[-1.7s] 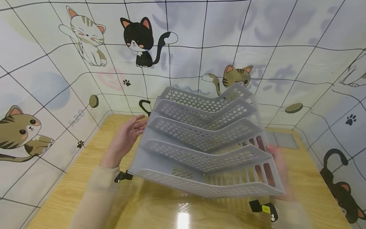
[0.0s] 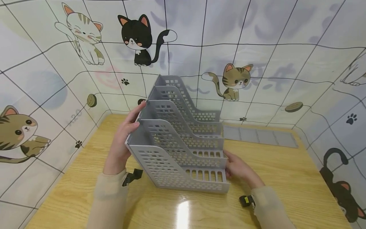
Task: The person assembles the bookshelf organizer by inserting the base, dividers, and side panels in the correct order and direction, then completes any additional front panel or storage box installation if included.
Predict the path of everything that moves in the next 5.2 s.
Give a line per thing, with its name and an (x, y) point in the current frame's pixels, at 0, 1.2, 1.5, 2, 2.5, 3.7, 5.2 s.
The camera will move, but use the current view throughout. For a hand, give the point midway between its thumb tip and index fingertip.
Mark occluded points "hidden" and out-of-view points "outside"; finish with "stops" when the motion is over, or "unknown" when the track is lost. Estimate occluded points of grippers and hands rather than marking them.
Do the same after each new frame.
gray plastic file organizer: (176, 141) (182, 142) (182, 142) (182, 142) (182, 142) (182, 142) (174, 149)
long gray front panel: (259, 137) (259, 137) (259, 137) (259, 137) (260, 143) (254, 158) (224, 142)
left hand: (144, 112) (152, 134) (152, 135) (146, 144) (144, 147) (136, 156) (144, 124)
right hand: (224, 155) (235, 159) (248, 148) (249, 145) (257, 157) (273, 166) (250, 144)

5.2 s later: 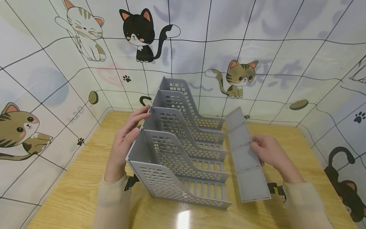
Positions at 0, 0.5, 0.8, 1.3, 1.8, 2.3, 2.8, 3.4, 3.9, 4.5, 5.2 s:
long gray front panel: (245, 153) (246, 154) (245, 154) (239, 153) (237, 152) (234, 153) (231, 153) stops
right hand: (254, 143) (254, 144) (251, 145) (243, 144) (241, 144) (239, 145) (236, 146) (235, 148) (232, 152) (232, 139) (233, 144)

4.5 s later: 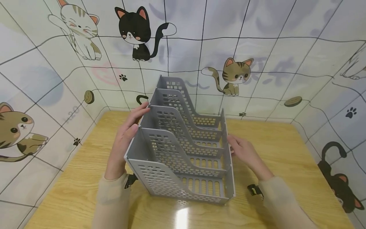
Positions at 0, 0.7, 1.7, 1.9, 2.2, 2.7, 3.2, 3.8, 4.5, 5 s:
gray plastic file organizer: (176, 147) (176, 146) (176, 145) (176, 145) (176, 145) (175, 145) (175, 145) (178, 144) (194, 148) (200, 139)
long gray front panel: (227, 151) (227, 151) (226, 153) (225, 153) (225, 153) (225, 153) (224, 153) (225, 152) (240, 161) (241, 163)
left hand: (146, 116) (148, 117) (148, 117) (148, 117) (148, 117) (148, 117) (148, 117) (141, 122) (155, 131) (158, 109)
right hand: (229, 136) (230, 141) (227, 139) (227, 140) (227, 141) (227, 141) (227, 142) (229, 145) (241, 143) (256, 138)

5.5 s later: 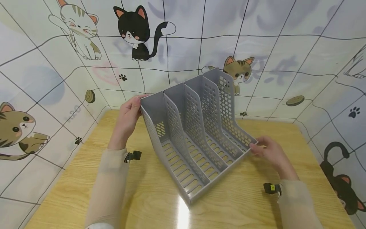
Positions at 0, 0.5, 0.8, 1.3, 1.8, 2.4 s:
gray plastic file organizer: (196, 134) (198, 135) (203, 132) (204, 129) (206, 127) hidden
long gray front panel: (226, 172) (223, 179) (217, 179) (211, 175) (206, 173) hidden
left hand: (148, 98) (153, 118) (162, 123) (168, 129) (168, 136) unknown
right hand: (253, 144) (258, 155) (260, 161) (258, 166) (252, 170) unknown

